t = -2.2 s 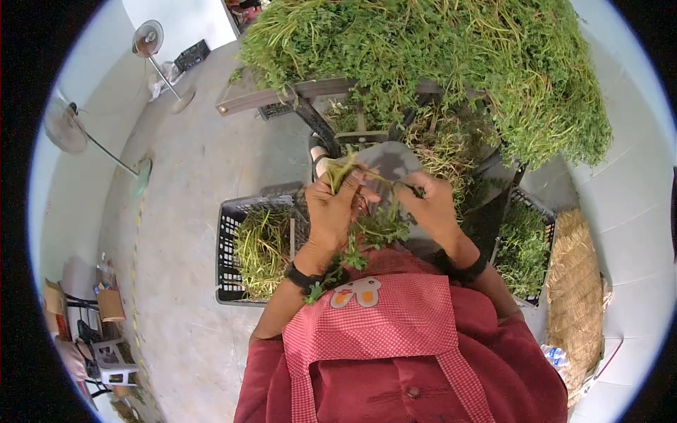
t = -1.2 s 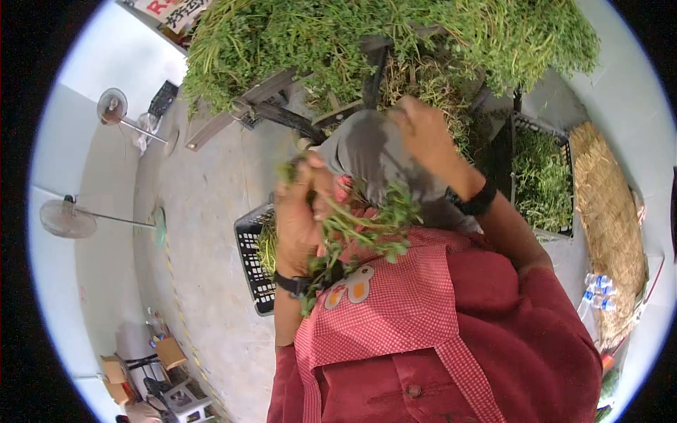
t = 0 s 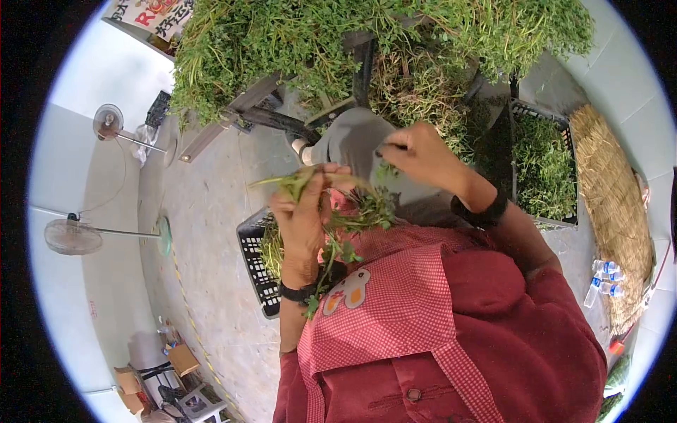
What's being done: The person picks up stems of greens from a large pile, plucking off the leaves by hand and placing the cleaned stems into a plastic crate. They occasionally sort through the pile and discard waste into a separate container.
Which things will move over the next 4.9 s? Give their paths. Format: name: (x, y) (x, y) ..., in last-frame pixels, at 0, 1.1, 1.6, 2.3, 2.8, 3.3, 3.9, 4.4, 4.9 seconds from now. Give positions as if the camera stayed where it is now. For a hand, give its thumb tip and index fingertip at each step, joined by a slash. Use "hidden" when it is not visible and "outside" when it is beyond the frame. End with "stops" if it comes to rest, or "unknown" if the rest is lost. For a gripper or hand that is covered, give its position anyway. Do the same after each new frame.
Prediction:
bunch of green stems: (328, 206) (317, 204) (300, 209) (222, 260) (214, 259) (289, 184) (320, 192) (322, 195) (327, 190)
left hand: (312, 172)/(326, 168) (284, 161)/(302, 155) (267, 173)/(273, 162) (216, 236)/(222, 230) (209, 244)/(215, 241) (247, 146)/(271, 138) (276, 160)/(294, 171) (282, 160)/(302, 172) (293, 154)/(320, 161)
right hand: (388, 152)/(391, 153) (368, 171)/(360, 176) (386, 161)/(379, 163) (547, 134)/(546, 133) (494, 121)/(491, 117) (331, 137)/(323, 114) (343, 198)/(316, 162) (335, 208)/(350, 199) (347, 183)/(349, 185)

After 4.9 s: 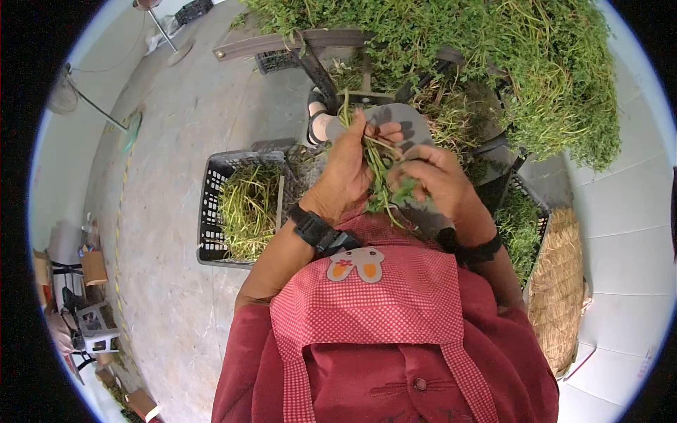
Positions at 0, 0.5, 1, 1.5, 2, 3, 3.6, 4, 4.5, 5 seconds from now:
bunch of green stems: (373, 161) (379, 174) (385, 166) (380, 171) (384, 161) (393, 167) (400, 177) (400, 181) (391, 179) (393, 179)
handful of plucked leafy sprigs: hidden hidden hidden hidden (476, 162) (406, 241) (431, 157) (473, 149) (432, 172) (464, 154)
left hand: (358, 110)/(380, 132) (389, 127)/(400, 131) (372, 122)/(395, 129) (379, 127)/(402, 133) (361, 116)/(392, 119) (372, 122)/(385, 144) (390, 125)/(397, 158) (385, 121)/(386, 160) (378, 120)/(371, 163) (374, 119)/(368, 164)
right hand: (402, 165)/(397, 167) (426, 166)/(424, 168) (433, 154)/(426, 135) (382, 166)/(383, 148) (472, 153)/(460, 143) (423, 236)/(411, 233) (428, 172)/(419, 171) (459, 160)/(453, 154) (418, 181)/(415, 176) (454, 165)/(444, 155)

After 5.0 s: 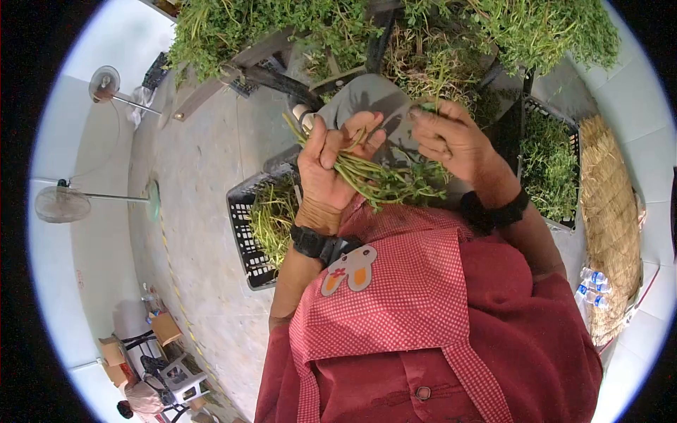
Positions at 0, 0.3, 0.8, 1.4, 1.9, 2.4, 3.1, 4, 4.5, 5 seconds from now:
bunch of green stems: (360, 169) (355, 170) (353, 166) (344, 158) (351, 156) (358, 153) (347, 160) (342, 148) (350, 156) (339, 147)
handful of plucked leafy sprigs: (428, 108) (406, 148) (440, 122) (405, 149) (381, 158) (382, 154) (377, 166) (418, 187) (411, 184) (409, 167)
left hand: (314, 118)/(325, 166) (307, 119)/(321, 168) (294, 120)/(316, 170) (278, 125)/(314, 170) (289, 123)/(327, 165) (298, 121)/(338, 163) (287, 125)/(323, 162) (273, 126)/(305, 146) (268, 123)/(291, 151) (267, 125)/(285, 148)
right hand: (421, 126)/(406, 119) (388, 176)/(384, 157) (413, 113)/(405, 119) (393, 162)/(399, 163) (360, 172)/(356, 156) (363, 168)/(360, 172) (359, 184)/(366, 187) (399, 174)/(393, 184) (387, 184)/(387, 198) (390, 148)/(385, 158)

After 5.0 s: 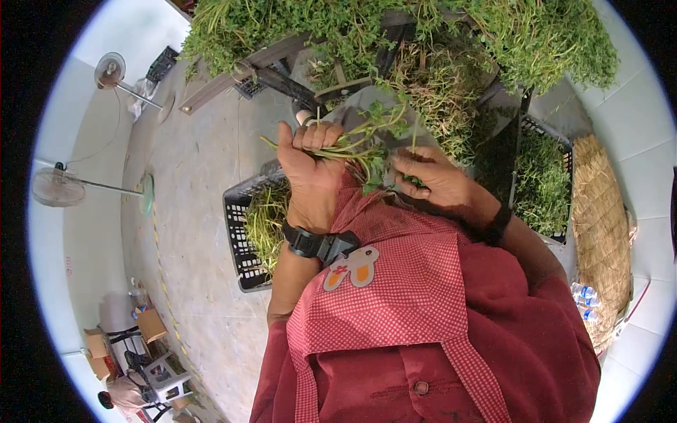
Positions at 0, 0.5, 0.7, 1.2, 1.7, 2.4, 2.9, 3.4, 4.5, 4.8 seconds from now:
bunch of green stems: (347, 151) (355, 168) (358, 167) (344, 153) (346, 153) (352, 161) (344, 165) (355, 169) (347, 167) (363, 166)
handful of plucked leafy sprigs: (413, 174) (399, 179) (407, 201) (412, 169) (409, 159) (410, 208) (423, 170) (404, 152) (380, 197) (395, 180)
left hand: (278, 125)/(296, 148) (297, 124)/(313, 151) (292, 119)/(308, 145) (286, 130)/(301, 143) (293, 130)/(310, 143) (296, 122)/(311, 143) (284, 125)/(297, 147) (293, 118)/(316, 148) (294, 125)/(304, 151) (306, 127)/(318, 154)
right hand: (396, 155)/(391, 164) (376, 186)/(378, 188) (391, 221)/(397, 228) (393, 166)/(392, 175) (381, 165)/(377, 163) (386, 203)/(394, 210) (401, 164)/(390, 164) (389, 161)/(394, 179) (371, 188)/(380, 200) (386, 160)/(391, 154)

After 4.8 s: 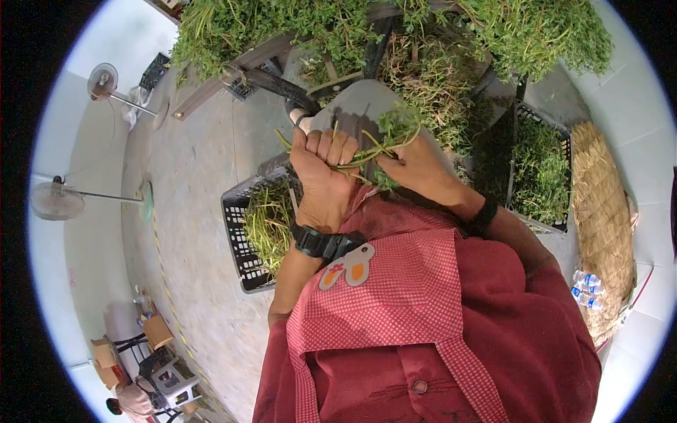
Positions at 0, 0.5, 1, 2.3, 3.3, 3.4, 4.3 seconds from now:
bunch of green stems: (354, 162) (345, 158) (329, 162) (336, 163) (346, 167) (347, 169) (356, 177)
handful of plucked leafy sprigs: (388, 174) (405, 182) (405, 172) (471, 121) (437, 130) (427, 148) hidden
left hand: (296, 126)/(308, 153) (284, 127)/(298, 152) (271, 136)/(280, 160) (289, 119)/(301, 150) (303, 116)/(317, 152) (301, 117)/(316, 152) (302, 119)/(313, 155)
right hand: (377, 155)/(383, 148) (391, 177)/(388, 180) (385, 155)/(375, 155) (458, 106)/(448, 104) (418, 135)/(410, 136) (411, 159)/(401, 154) (490, 85)/(494, 81)

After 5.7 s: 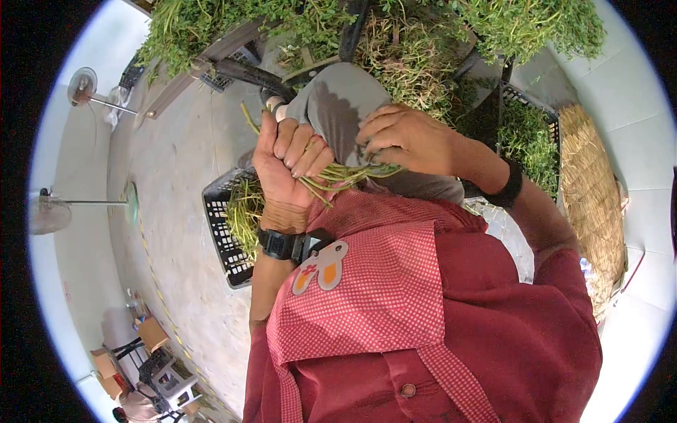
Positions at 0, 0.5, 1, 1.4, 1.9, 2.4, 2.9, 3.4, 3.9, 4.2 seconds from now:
bunch of green stems: (333, 172) (317, 160) (316, 150) (309, 154) (310, 144) (321, 149) (317, 148) (328, 160) stops
left hand: (267, 111)/(277, 155) (265, 111)/(280, 150) (268, 108)/(295, 148) (286, 114)/(305, 140) (280, 112)/(299, 124) (273, 114)/(290, 129) (277, 113)/(297, 128) (268, 117)/(283, 137) stops
right hand: (380, 155)/(367, 147) (400, 96)/(384, 96) (327, 166)/(331, 145) (319, 169)/(332, 157) (331, 136)/(336, 130) (369, 140)/(372, 130) (345, 147)/(353, 133) (410, 97)/(410, 108) (369, 177)/(380, 156) (363, 166)/(370, 149)

